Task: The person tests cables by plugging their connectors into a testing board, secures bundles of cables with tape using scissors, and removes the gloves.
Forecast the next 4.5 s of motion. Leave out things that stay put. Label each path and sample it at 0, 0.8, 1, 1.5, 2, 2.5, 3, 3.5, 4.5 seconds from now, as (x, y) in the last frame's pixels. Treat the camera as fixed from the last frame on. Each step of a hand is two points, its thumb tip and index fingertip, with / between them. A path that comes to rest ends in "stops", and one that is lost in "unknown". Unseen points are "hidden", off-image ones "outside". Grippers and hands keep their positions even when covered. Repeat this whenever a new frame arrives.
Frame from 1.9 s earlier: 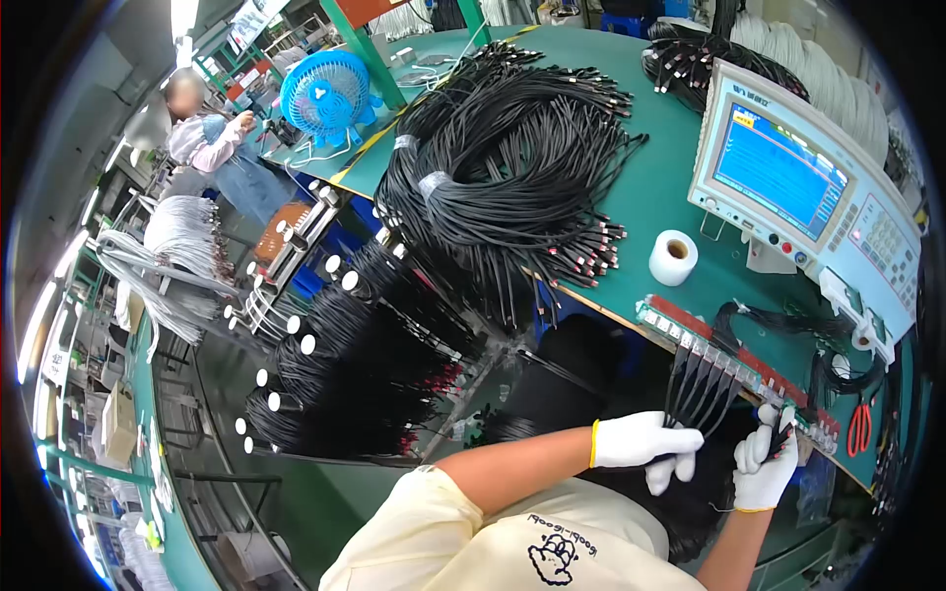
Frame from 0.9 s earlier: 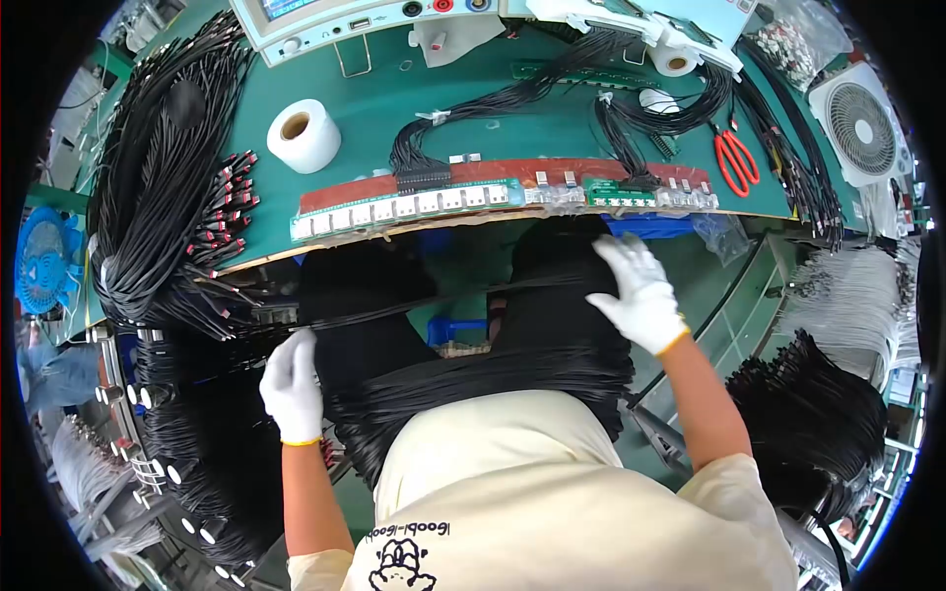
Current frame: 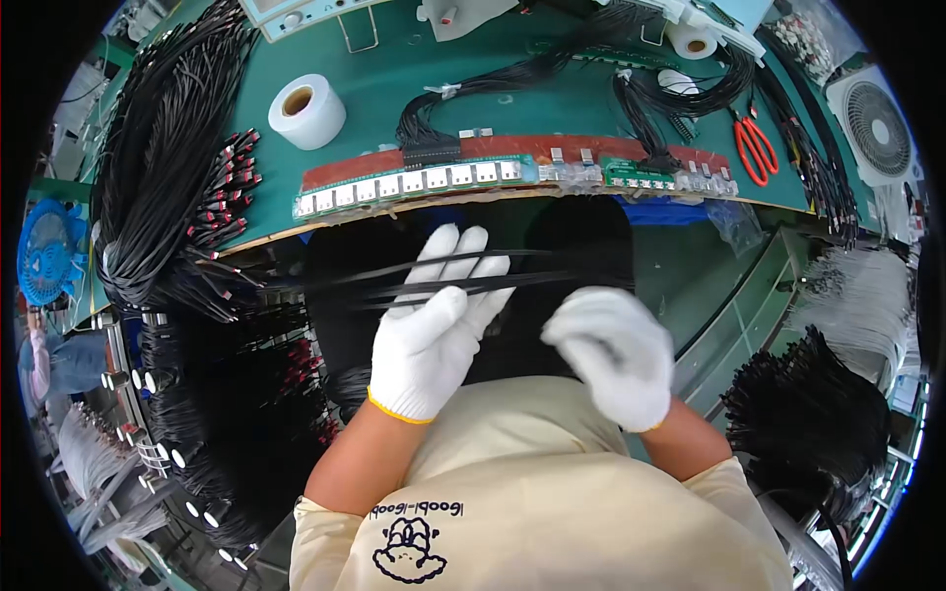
small bunch of black cables: (473, 272) (496, 309) (488, 337) (498, 366) (526, 349) (526, 349) (474, 323) (477, 306) (449, 281)
left hand: (453, 289)/(456, 231) (243, 327)/(259, 312) (215, 361)/(225, 345) (331, 300)/(328, 265) (458, 230)/(458, 214) (495, 213)/(491, 228) (474, 217)/(468, 216) (462, 207)/(475, 221) (403, 218)/(438, 230)
right hand: (559, 354)/(559, 327) (741, 263)/(732, 247) (771, 274)/(763, 256) (714, 231)/(698, 232) (624, 221)/(594, 225) (620, 218)/(598, 229) (615, 212)/(603, 220) (622, 215)/(598, 229) (629, 206)/(595, 212)

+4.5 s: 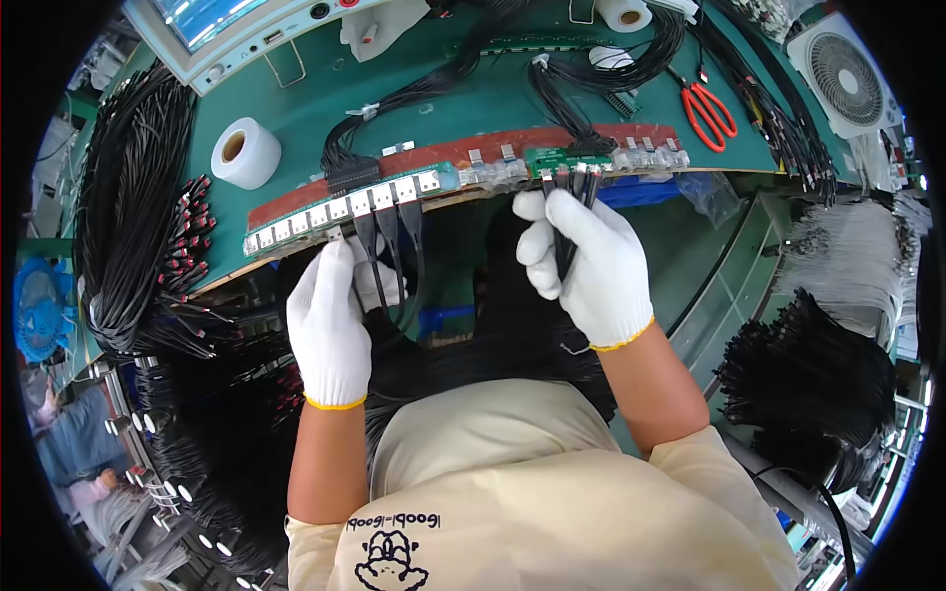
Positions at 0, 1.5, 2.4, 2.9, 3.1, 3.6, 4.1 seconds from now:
small bunch of black cables: (399, 295) (385, 309) stops
left hand: (334, 244)/(373, 250) (239, 244)/(314, 246) (234, 242)/(311, 244) (235, 243)/(314, 244) (236, 246)/(316, 244) (238, 245)/(315, 247) (235, 244)/(309, 245)

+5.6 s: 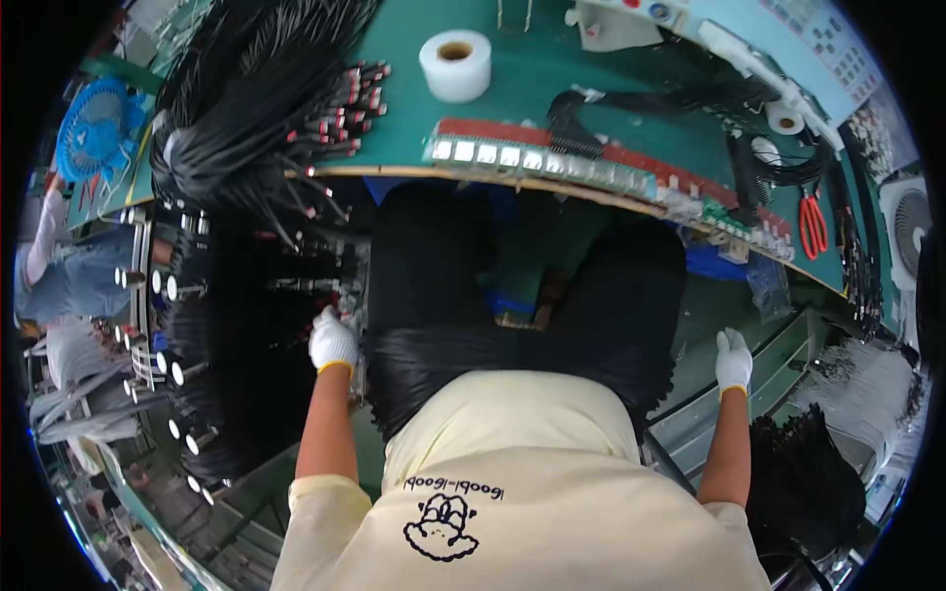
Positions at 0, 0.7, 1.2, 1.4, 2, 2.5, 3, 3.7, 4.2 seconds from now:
roll of clear tape: (455, 65) (560, 243) (576, 287) (552, 287) (566, 353) hidden hidden hidden hidden
large bundle of black cables: (510, 352) (510, 352) (510, 352) (510, 352) (510, 352) (430, 342) (451, 294) (473, 257) (490, 257)
left hand: (356, 322)/(344, 316) (585, 282)/(581, 211) (575, 319)/(600, 266) (572, 325)/(569, 239) (536, 328)/(566, 316) (381, 473)/(381, 473) (331, 349)/(328, 352) (493, 275)/(500, 275) (519, 305)/(529, 306)
right hand: (725, 333)/(730, 330) (655, 341)/(644, 291) (636, 329)/(639, 326) (655, 363)/(650, 365) (558, 290)/(540, 282) (584, 391)/(592, 348) (590, 356)/(609, 307) (503, 322)/(478, 233) (517, 308)/(500, 239)

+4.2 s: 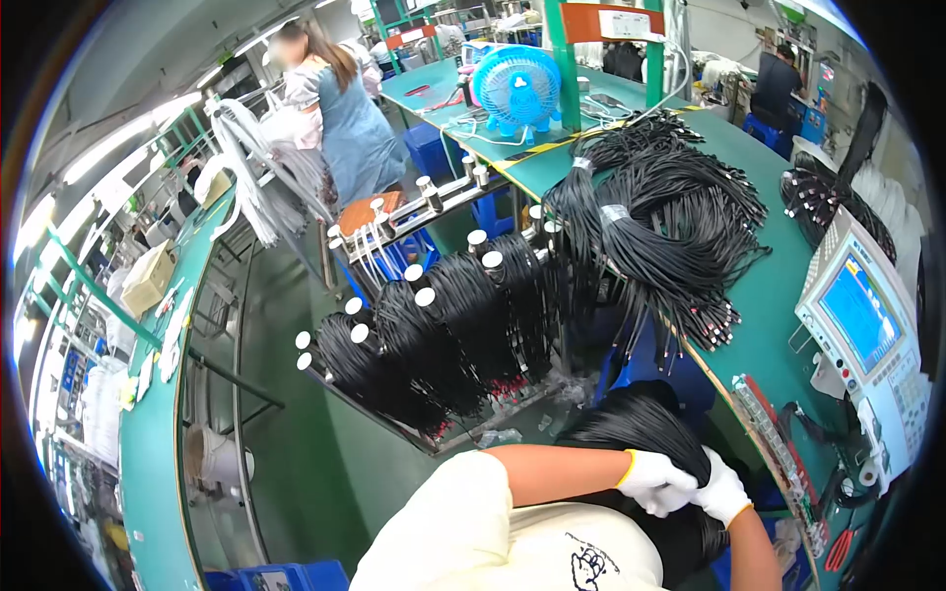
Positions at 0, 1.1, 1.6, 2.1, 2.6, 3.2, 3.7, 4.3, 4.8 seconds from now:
roll of clear tape: hidden (706, 469) (657, 506) (749, 201) (761, 345) stops
large bundle of black cables: (680, 458) (680, 488) (692, 489) (708, 481) (741, 514) outside outside hidden hidden
left hand: (678, 494)/(674, 501) (666, 501)/(661, 498) (680, 499)/(672, 508) (806, 295)/(805, 257) (747, 497)/(769, 471) outside (606, 467)/(633, 456) unknown
right hand: (686, 492)/(704, 452) (710, 474)/(719, 461) (676, 518)/(698, 480) (707, 472)/(703, 467) (712, 557)/(711, 544) outside unknown

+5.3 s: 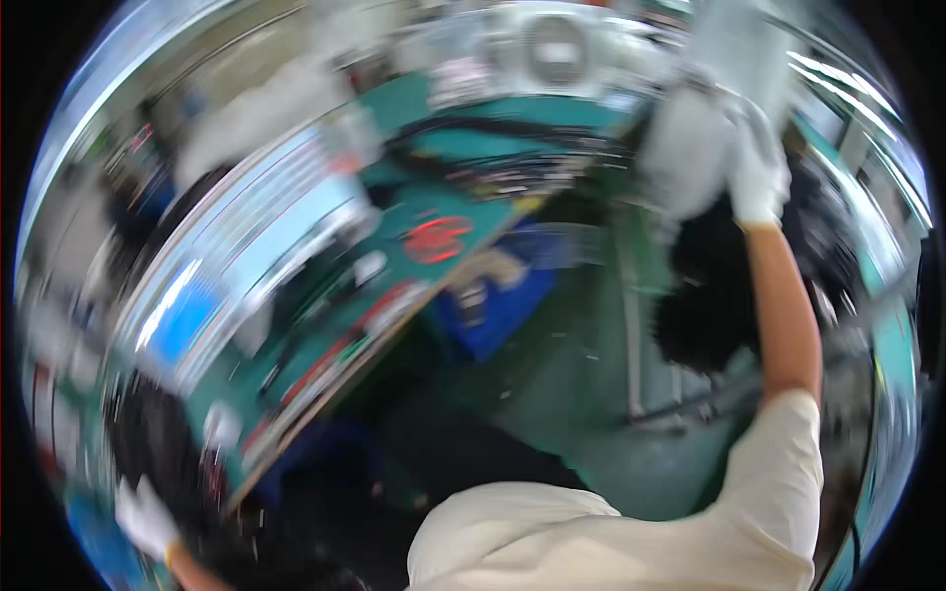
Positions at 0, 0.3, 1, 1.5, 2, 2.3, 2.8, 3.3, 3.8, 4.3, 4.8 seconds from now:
large bundle of black cables: (155, 451) (155, 451) (167, 453) hidden hidden hidden (195, 540) (371, 474) (354, 444) (374, 451) (375, 459)
red-handled scissors: (435, 239) (435, 239) (415, 237) (414, 243) (424, 246) (424, 246) (424, 246) (424, 246) (425, 237) (396, 393) (375, 434)
clear plastic wrap band: hidden hidden hidden hidden hidden hidden hidden (352, 476) (326, 441) (342, 447) (343, 453)
left hand: (142, 488)/(129, 481) (160, 531)/(158, 536) (123, 479)/(132, 476) unknown
right hand: (740, 132)/(739, 112) (380, 287)/(338, 279) (418, 248)/(411, 238) (428, 250)/(421, 234) (372, 480)/(344, 470) outside (398, 513)/(370, 500) (490, 408)/(488, 405) (437, 237)/(442, 229) (387, 396)/(385, 377) (379, 439)/(371, 422)

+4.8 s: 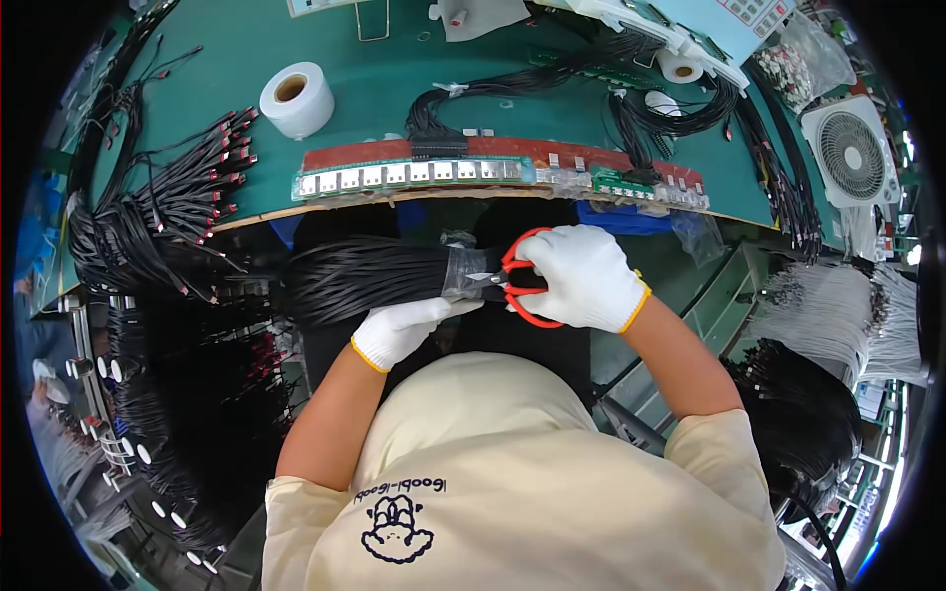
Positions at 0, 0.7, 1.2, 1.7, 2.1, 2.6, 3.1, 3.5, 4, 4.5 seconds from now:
large bundle of black cables: (451, 275) (433, 275) (425, 278) (425, 278) (425, 278) (429, 247) (460, 251) stops
red-handled scissors: (520, 278) (682, 278) (729, 156) (730, 163) stops
clear plastic wrap band: (467, 273) (366, 284) (310, 291) hidden hidden hidden hidden hidden hidden hidden
small bunch of black cables: hidden hidden hidden hidden hidden hidden hidden (440, 350) (472, 310) (539, 310)
left hand: (442, 306)/(471, 271) (462, 302)/(467, 289) (295, 332)/(303, 325) (198, 266)/(199, 269) (250, 305)/(251, 314) (333, 253)/(355, 277) (386, 315)/(392, 321) (431, 346)/(438, 322) (228, 330)/(250, 318) (333, 303)/(350, 290)
right hand: (524, 291)/(530, 261) (666, 253)/(675, 232) (734, 167)/(740, 160) (737, 170)/(739, 162) (693, 225)/(708, 192) (562, 272)/(569, 224) (552, 341)/(558, 317) (495, 383)/(471, 362) (681, 260)/(668, 270) (758, 272)/(744, 271)

